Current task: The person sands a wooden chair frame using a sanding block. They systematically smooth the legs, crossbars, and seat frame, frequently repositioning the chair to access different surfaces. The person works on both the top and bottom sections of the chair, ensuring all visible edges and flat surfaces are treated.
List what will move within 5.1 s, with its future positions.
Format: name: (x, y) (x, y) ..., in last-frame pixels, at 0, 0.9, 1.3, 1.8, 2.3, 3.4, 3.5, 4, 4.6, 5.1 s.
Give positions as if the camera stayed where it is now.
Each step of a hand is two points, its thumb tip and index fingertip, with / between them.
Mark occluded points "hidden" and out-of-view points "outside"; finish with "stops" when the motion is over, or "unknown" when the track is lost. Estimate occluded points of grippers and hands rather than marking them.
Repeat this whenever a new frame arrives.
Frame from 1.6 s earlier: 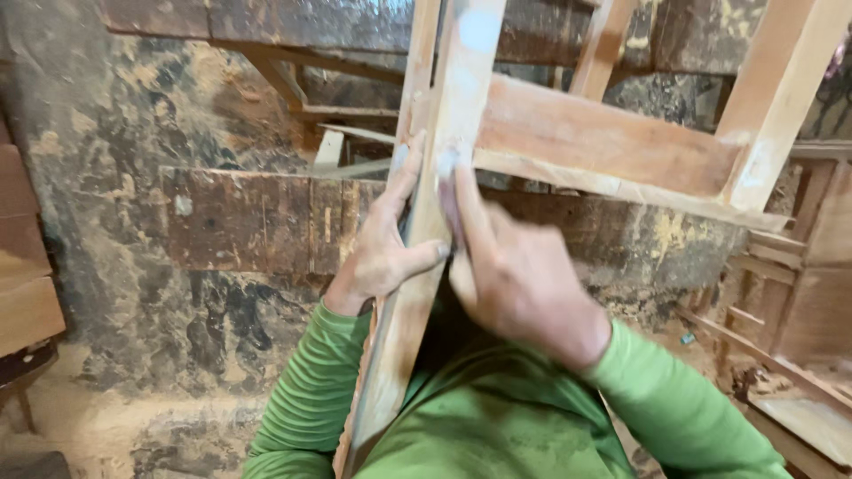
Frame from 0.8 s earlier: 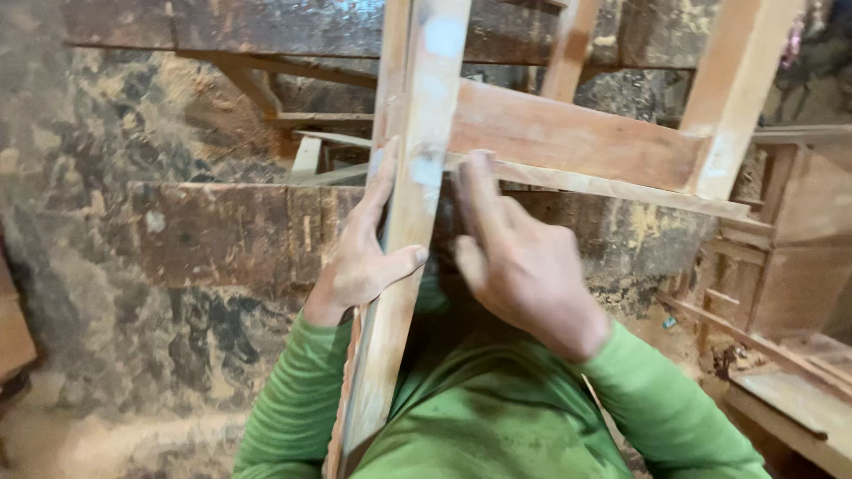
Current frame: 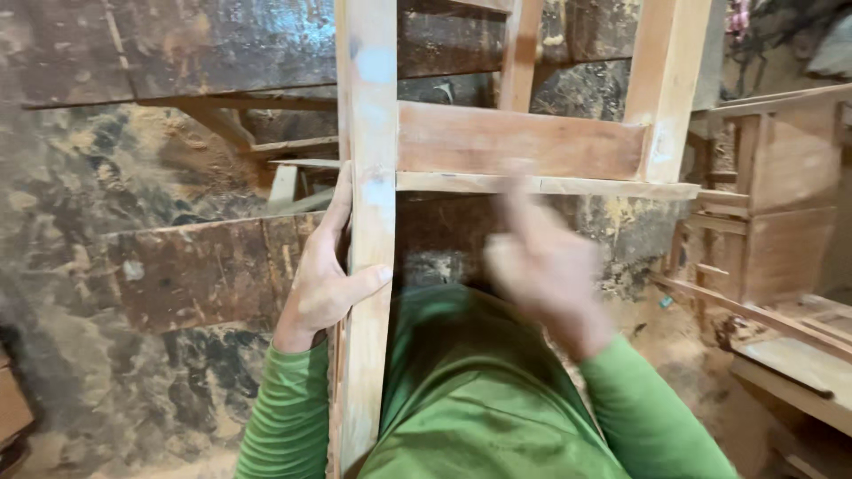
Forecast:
wooden chair frame: (459, 153) (419, 132) (401, 117) (335, 62) (335, 62) (335, 62) (335, 62) (326, 403) (327, 409) (328, 399)
small sanding block: (510, 197) (505, 185) (761, 242) (675, 175) hidden (336, 417) (328, 438) hidden hidden hidden
left hand: (385, 271)/(353, 161) (391, 266)/(369, 163) (386, 260)/(369, 160) (569, 210)/(595, 127) (574, 174)/(594, 102) outside outside outside outside outside
right hand: (508, 236)/(522, 154) (492, 234)/(533, 164) (717, 235)/(721, 215) (654, 196)/(675, 143) (599, 161)/(604, 116) (353, 413)/(312, 416) (338, 439)/(302, 439) (306, 407)/(294, 404) (315, 440)/(309, 431) outside

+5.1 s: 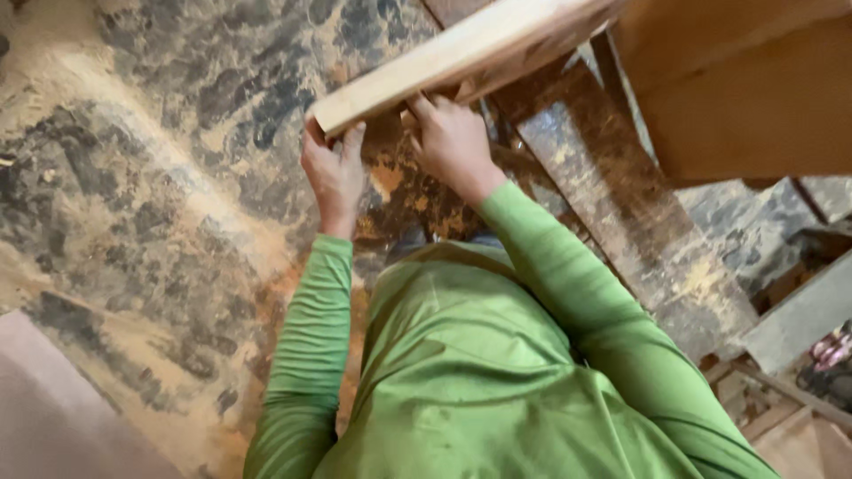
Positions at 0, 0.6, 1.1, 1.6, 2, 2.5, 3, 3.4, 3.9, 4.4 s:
wooden chair frame: (626, 33) (617, 60) (617, 50) (618, 62) (625, 46) (633, 43) (640, 44) (623, 53) stops
small sanding block: hidden (414, 104) (415, 106) (409, 102) (414, 111) (474, 73) (432, 116) (414, 105) (414, 101) (442, 107)
left hand: (362, 126)/(333, 108) (354, 124)/(327, 105) (351, 116)/(320, 97) (352, 123)/(322, 104) (349, 119)/(313, 96) (343, 123)/(313, 104) (350, 121)/(317, 97) (350, 129)/(319, 108) stops
right hand: (415, 137)/(412, 93) (404, 141)/(403, 91) (411, 138)/(406, 95) (410, 119)/(406, 106) (415, 137)/(403, 90) (449, 109)/(452, 95) (431, 147)/(412, 102) (417, 135)/(405, 107) (424, 128)/(406, 103) (439, 141)/(429, 100)

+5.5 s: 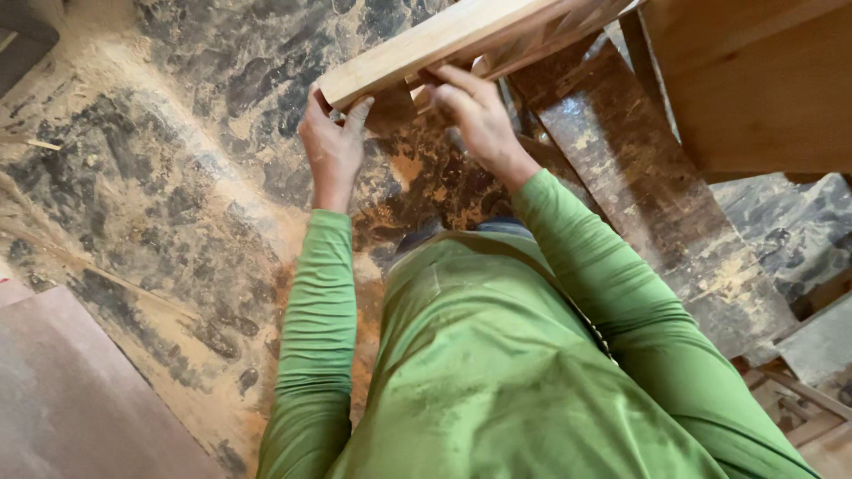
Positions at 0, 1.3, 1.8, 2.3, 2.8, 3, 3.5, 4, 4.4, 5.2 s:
wooden chair frame: (639, 27) (511, 36) (506, 35) (496, 34) (513, 34) (520, 30) (517, 33) (523, 29) (524, 28) (532, 28)
left hand: (370, 97)/(335, 80) (377, 85)/(347, 65) (378, 82)/(344, 61) (378, 81)/(348, 60) (380, 85)/(350, 63) (382, 82)/(350, 63) (377, 84)/(350, 66) (381, 83)/(350, 65) (378, 85)/(347, 66) (384, 86)/(357, 70)
right hand: (433, 103)/(423, 69) (427, 68)/(436, 41) (432, 74)/(444, 45) (435, 71)/(446, 41) (433, 66)/(436, 44) (432, 88)/(443, 52) (438, 73)/(448, 37) (435, 77)/(445, 40) (435, 73)/(439, 46) (441, 83)/(445, 47)

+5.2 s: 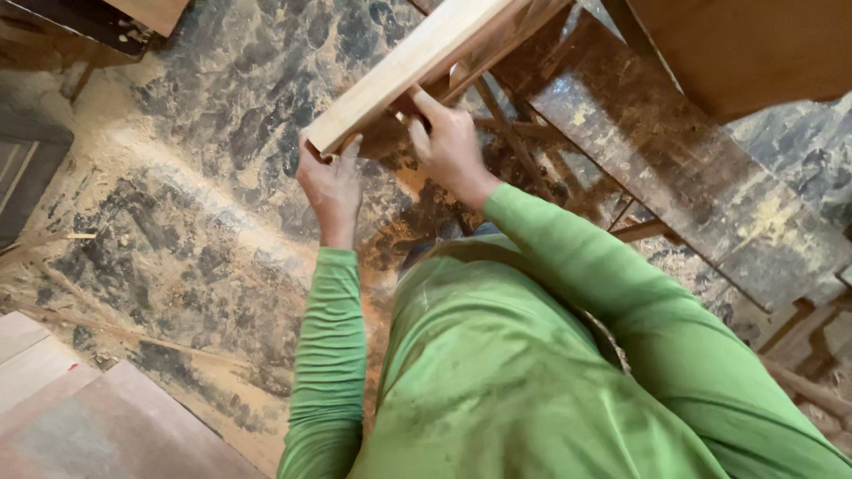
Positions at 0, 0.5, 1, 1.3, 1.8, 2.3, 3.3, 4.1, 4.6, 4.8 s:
wooden chair frame: (486, 33) (471, 36) (491, 24) outside outside outside outside outside outside outside
small sanding block: (413, 110) (407, 120) (408, 103) (533, 22) (507, 47) outside hidden outside outside (567, 14)
left hand: (360, 134)/(331, 125) (352, 138)/(326, 128) (354, 137)/(326, 128) (355, 134)/(325, 124) (335, 166)/(264, 167) (339, 173)/(271, 173) (347, 164)/(278, 162) (345, 168)/(275, 169) (339, 185)/(272, 191) (350, 187)/(305, 197)
right hand: (412, 116)/(406, 81) (408, 124)/(405, 81) (411, 104)/(412, 79) (516, 29)/outside (499, 57)/(506, 31) outside (529, 10)/outside outside outside (588, 27)/outside

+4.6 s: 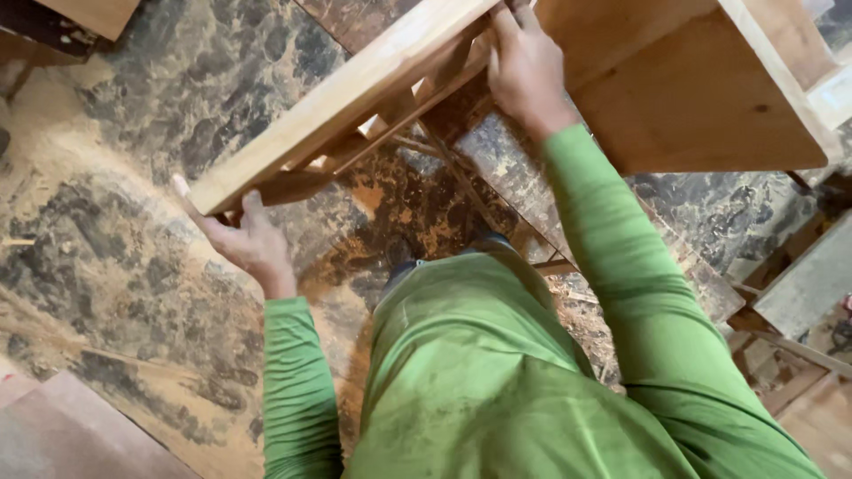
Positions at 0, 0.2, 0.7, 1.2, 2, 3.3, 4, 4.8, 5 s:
wooden chair frame: (572, 53) (560, 45) (485, 71) outside outside outside (613, 35) outside outside
small sanding block: (493, 27) (483, 64) (342, 126) outside (599, 58) (235, 49) (413, 31) hidden hidden
left hand: (254, 194)/(175, 192) (270, 195)/(218, 201) (267, 201)/(194, 196) (293, 161)/(220, 128) (621, 26)/(628, 13) (297, 84)/outside (440, 47)/outside outside outside
right hand: (493, 41)/(494, 1) (500, 80)/(489, 42) (362, 152)/(329, 100) (805, 18)/(781, 12) (601, 72)/(590, 68) (697, 123)/(691, 115) (652, 196)/(646, 190) (534, 71)/(545, 54) (525, 51)/(536, 29)

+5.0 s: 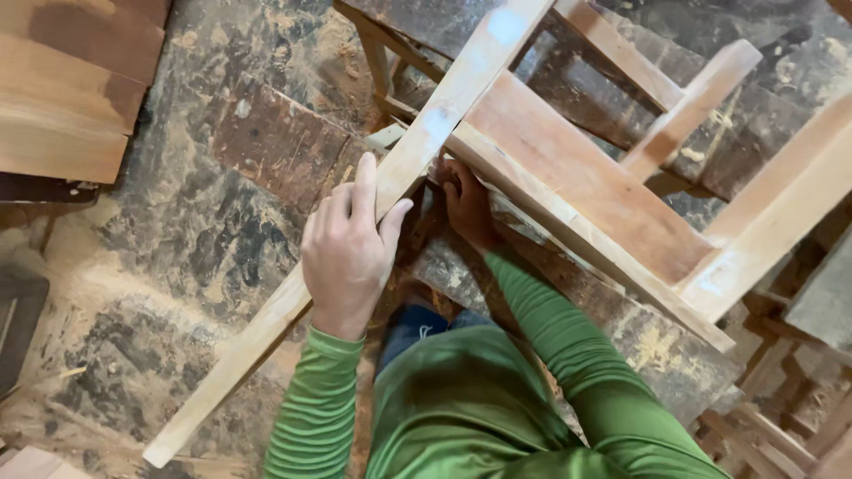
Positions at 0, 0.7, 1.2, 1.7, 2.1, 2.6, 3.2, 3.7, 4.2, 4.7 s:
wooden chair frame: (526, 173) (530, 149) (528, 144) (526, 143) (527, 147) (528, 143) (526, 150) (524, 146) (530, 156) (524, 151)
left hand: (409, 203)/(364, 151) (410, 176)/(370, 127) (407, 173)/(369, 123) (406, 177)/(367, 129) (401, 176)/(363, 136) (403, 175)/(368, 127) (404, 180)/(365, 135) (403, 178)/(366, 133) (413, 188)/(372, 139) (407, 185)/(366, 137)
right hand: (445, 181)/(449, 160) (449, 188)/(431, 169) (443, 180)/(423, 162) (443, 181)/(424, 166) (443, 187)/(426, 172) (468, 201)/(473, 183) (438, 177)/(445, 171) (432, 177)/(445, 191) (439, 172)/(441, 172) (440, 177)/(439, 169)

